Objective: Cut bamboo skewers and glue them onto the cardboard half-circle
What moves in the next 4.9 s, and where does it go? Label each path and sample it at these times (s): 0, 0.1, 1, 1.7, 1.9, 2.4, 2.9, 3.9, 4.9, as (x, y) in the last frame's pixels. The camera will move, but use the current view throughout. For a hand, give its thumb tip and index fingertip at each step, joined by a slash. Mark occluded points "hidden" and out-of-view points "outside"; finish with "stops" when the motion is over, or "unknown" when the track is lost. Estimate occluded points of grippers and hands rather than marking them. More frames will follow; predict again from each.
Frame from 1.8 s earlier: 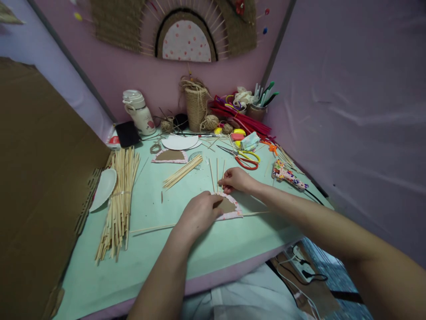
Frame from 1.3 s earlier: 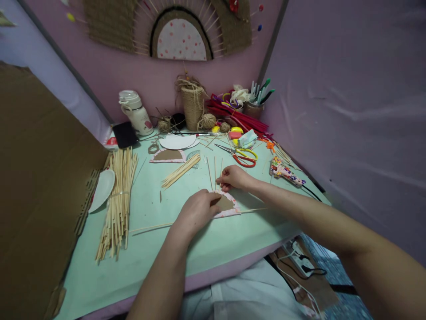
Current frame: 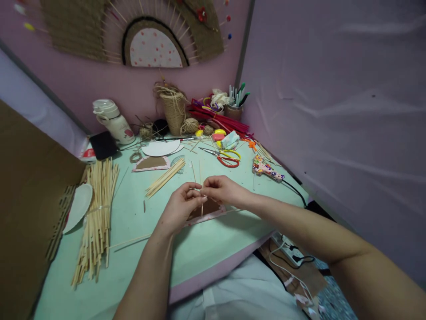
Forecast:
floral hot glue gun: (266, 170) (266, 170) (274, 151) (214, 191) (212, 191) (210, 192) (209, 192) (208, 192) (207, 190)
short bamboo skewer: (202, 200) (197, 196) (179, 191) (188, 197) stops
left hand: (207, 196)/(201, 189) (202, 190)/(196, 187) (185, 181)/(181, 185) (197, 191)/(190, 194) stops
right hand: (199, 187)/(207, 190) (220, 174)/(222, 175) (273, 154)/(271, 153) (214, 200)/(229, 203) (212, 198)/(226, 203) (212, 197)/(229, 202) (210, 198)/(228, 204) (210, 197)/(229, 201) (209, 195)/(227, 200)

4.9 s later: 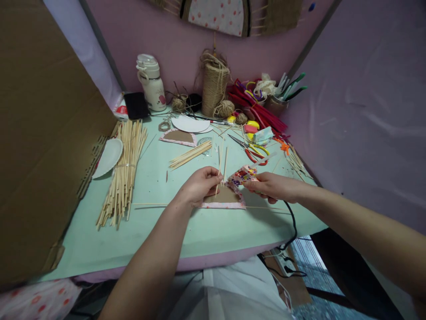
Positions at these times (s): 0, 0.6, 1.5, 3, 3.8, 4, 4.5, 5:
floral hot glue gun: (242, 177) (289, 166) (297, 174) stops
short bamboo skewer: (218, 180) (220, 180) (235, 170) (233, 167) stops
left hand: (228, 177)/(219, 179) (231, 175)/(222, 176) (230, 176)/(227, 178) (222, 192)/(222, 198) (224, 195)/(225, 197) (224, 196)/(226, 196) (225, 199)/(226, 197) (226, 203)/(222, 206)
right hand: (239, 184)/(254, 194) (291, 171)/(295, 171) (234, 164)/(238, 168) (227, 168)/(235, 167) (227, 169)/(234, 168) (225, 168)/(233, 168) (233, 171)/(239, 167) (231, 175)/(230, 165)

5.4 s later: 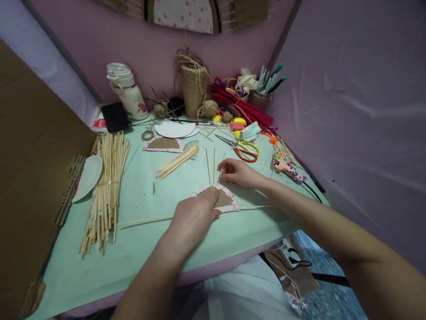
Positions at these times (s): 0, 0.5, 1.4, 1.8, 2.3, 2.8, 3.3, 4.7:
left hand: (217, 209)/(217, 199) (215, 197)/(218, 192) (221, 198)/(218, 198) (221, 198)/(219, 198) (221, 200)/(219, 196) (223, 198)/(222, 197) stops

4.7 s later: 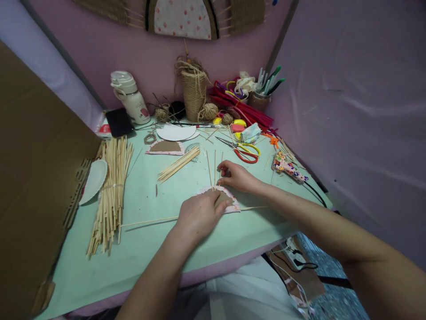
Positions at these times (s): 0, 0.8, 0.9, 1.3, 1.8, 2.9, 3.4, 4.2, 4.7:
left hand: (227, 200)/(222, 200) (227, 200)/(222, 199) (227, 200)/(222, 199) (227, 200)/(222, 197) (228, 200)/(223, 197) (227, 200)/(222, 197) (228, 201)/(223, 196) (212, 186)/(209, 194) (221, 192)/(219, 202)
right hand: (218, 182)/(218, 171) (218, 182)/(218, 171) (218, 182)/(218, 171) (218, 182)/(218, 171) (218, 182)/(218, 171) (218, 182)/(218, 172) (218, 182)/(218, 171) (225, 174)/(224, 167) (198, 153)/(195, 155)

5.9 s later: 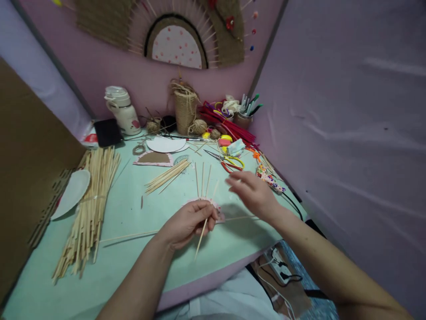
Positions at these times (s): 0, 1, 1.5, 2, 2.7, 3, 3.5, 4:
floral hot glue gun: (270, 182) (278, 166) (231, 195) (223, 198) stops
short bamboo skewer: (202, 235) (190, 202) (198, 208) (199, 213) (200, 216) stops
left hand: (217, 203)/(215, 218) (185, 181)/(188, 186) (199, 193)/(198, 204) (202, 199)/(199, 209) stops
right hand: (234, 187)/(224, 180) (274, 175)/(275, 179) (231, 203)/(240, 214) (224, 206)/(239, 218) (222, 205)/(238, 218) (222, 205)/(238, 218) (221, 206)/(238, 217) (221, 204)/(237, 214)

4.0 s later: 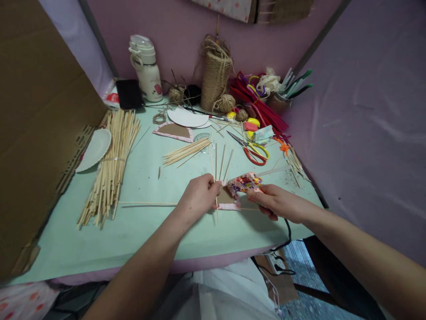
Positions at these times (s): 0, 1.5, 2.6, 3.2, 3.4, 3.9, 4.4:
floral hot glue gun: (244, 184) (245, 183) (291, 170) (303, 175) stops
short bamboo skewer: (216, 200) (216, 200) (219, 197) (239, 189) (246, 186) (238, 170) (235, 169)
left hand: (221, 182)/(217, 192) (220, 182)/(216, 192) (226, 179)/(220, 188) (234, 195)/(234, 202) (237, 201)/(236, 208) (220, 181)/(221, 185) (231, 202)/(237, 210)
right hand: (244, 191)/(258, 205) (245, 189)/(260, 203) (294, 177)/(297, 170) (238, 200)/(224, 194) (251, 179)/(243, 182) (244, 158)/(242, 162) (237, 161)/(236, 164)

